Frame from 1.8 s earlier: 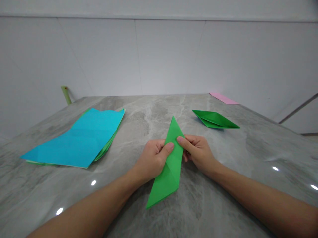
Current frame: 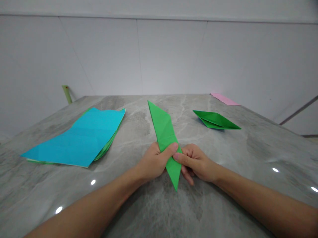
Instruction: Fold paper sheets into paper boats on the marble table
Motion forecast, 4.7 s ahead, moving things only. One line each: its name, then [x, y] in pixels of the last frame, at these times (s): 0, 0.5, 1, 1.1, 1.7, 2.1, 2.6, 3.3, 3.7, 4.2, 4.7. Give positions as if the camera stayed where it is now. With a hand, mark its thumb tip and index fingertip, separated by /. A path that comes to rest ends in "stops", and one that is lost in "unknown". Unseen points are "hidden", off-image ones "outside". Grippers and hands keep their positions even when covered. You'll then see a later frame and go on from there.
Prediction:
green paper boat: [166, 139] [158, 133] [153, 128] [155, 128] [163, 127] [171, 126] [174, 127] [171, 137] [172, 147] [172, 161] [166, 165]
left hand: [179, 144]/[174, 163] [169, 136]/[164, 153] [167, 130]/[164, 152] [169, 132]/[166, 153] [181, 144]/[174, 163] [182, 143]/[176, 161] [182, 149]/[179, 160] [181, 149]/[177, 164] [182, 153]/[181, 166] [182, 147]/[177, 159] [178, 145]/[176, 159]
right hand: [174, 154]/[187, 175] [167, 164]/[180, 183] [167, 170]/[181, 187] [168, 169]/[180, 185] [170, 162]/[180, 178] [174, 150]/[179, 164] [177, 144]/[182, 158] [177, 153]/[185, 167] [178, 156]/[187, 172] [178, 154]/[190, 170] [180, 149]/[190, 165]

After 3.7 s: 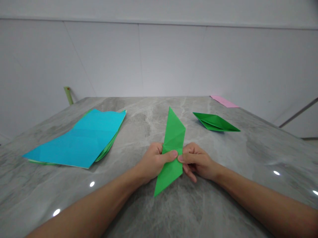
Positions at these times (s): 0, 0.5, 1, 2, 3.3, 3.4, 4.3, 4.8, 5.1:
green paper boat: [172, 149] [172, 163] [167, 167] [172, 168] [170, 141] [170, 144] [172, 151] [174, 151] [180, 150]
left hand: [183, 155]/[182, 167] [183, 149]/[177, 161] [178, 147]/[176, 161] [182, 163]/[177, 169] [181, 148]/[185, 140] [185, 153]/[184, 135] [174, 145]/[172, 149] [171, 146]/[172, 148] [170, 133]/[177, 143]
right hand: [178, 158]/[187, 173] [179, 156]/[190, 172] [180, 151]/[190, 167] [185, 130]/[193, 143] [172, 142]/[168, 142] [172, 143]/[168, 143] [174, 144]/[172, 144] [173, 145]/[172, 145] [174, 141]/[175, 144]

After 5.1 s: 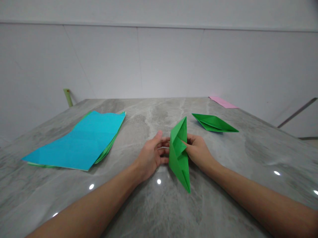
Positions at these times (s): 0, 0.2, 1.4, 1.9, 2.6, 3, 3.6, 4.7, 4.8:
green paper boat: [179, 151] [180, 156] [173, 155] [175, 163] [175, 162] [174, 161] [174, 158] [163, 134] [164, 135]
left hand: [169, 135]/[176, 144] [180, 147]/[178, 150] [176, 149]/[176, 157] [180, 157]/[174, 167] [177, 149]/[174, 164] [173, 150]/[173, 164] [174, 149]/[173, 162] [164, 132]/[149, 123] [166, 134]/[148, 123]
right hand: [174, 142]/[175, 145] [173, 142]/[175, 148] [171, 146]/[172, 148] [177, 135]/[178, 135] [175, 137]/[176, 134] [190, 122]/[190, 122] [184, 128]/[184, 129] [169, 156]/[169, 161] [170, 154]/[170, 160]

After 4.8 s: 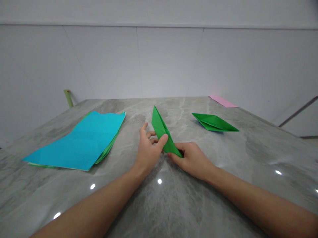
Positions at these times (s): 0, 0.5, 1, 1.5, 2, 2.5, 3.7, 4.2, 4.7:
green paper boat: [163, 135] [157, 133] [183, 129] [215, 125] [188, 143] [190, 150] [191, 149] [187, 150] [187, 150]
blue paper boat with green inner boat: [214, 123] [214, 123] [214, 123] [214, 123] [166, 132] [174, 149] [171, 153] [172, 154] [173, 155]
left hand: [166, 133]/[148, 123] [163, 133]/[151, 126] [176, 142]/[162, 126] [172, 140]/[164, 131] [173, 137]/[168, 129] [167, 132]/[171, 132] [165, 132]/[167, 129] [168, 134]/[167, 129] [166, 134]/[171, 130]
right hand: [170, 154]/[170, 159] [172, 147]/[168, 141] [186, 132]/[185, 134] [213, 125]/[214, 129] [178, 144]/[177, 145] [180, 142]/[178, 147] [182, 139]/[180, 146] [179, 144]/[177, 147] [177, 148]/[172, 148]

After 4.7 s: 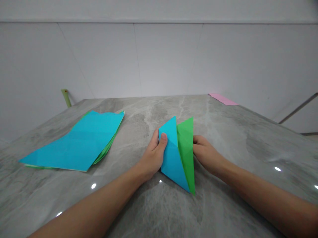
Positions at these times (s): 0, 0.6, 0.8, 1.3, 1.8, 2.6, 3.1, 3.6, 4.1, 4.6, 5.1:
green paper boat: [186, 149] [187, 159] [185, 162] [159, 134] [167, 125] [178, 128] [173, 131] [168, 130] [212, 113] [213, 115] [214, 118]
blue paper boat with green inner boat: [173, 154] [178, 162] [177, 164] [157, 141] [168, 133] [176, 134] [172, 138] [168, 137] [208, 116] [208, 122] [215, 124]
left hand: [165, 133]/[170, 128] [175, 138]/[180, 136] [177, 139]/[180, 137] [142, 119]/[154, 122] [164, 132]/[157, 122] [158, 125]/[159, 126] [156, 128]/[153, 127] [154, 127]/[152, 128] [159, 131]/[157, 128] [163, 133]/[161, 129] [151, 143]/[153, 140]
right hand: [177, 147]/[172, 147] [173, 157]/[165, 152] [173, 159]/[166, 157] [166, 156]/[165, 149] [182, 132]/[184, 126] [180, 134]/[185, 132] [184, 127]/[183, 128] [179, 135]/[183, 125] [213, 118]/[211, 118] [212, 122]/[214, 117] [186, 134]/[179, 133]

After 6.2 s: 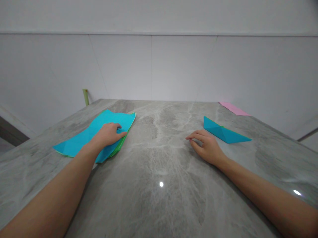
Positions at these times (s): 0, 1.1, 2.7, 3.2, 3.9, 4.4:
left hand: [126, 132]/[122, 129] [128, 128]/[123, 122] [89, 131]/[80, 132] [94, 127]/[88, 130] [117, 122]/[112, 119] [133, 118]/[129, 114]

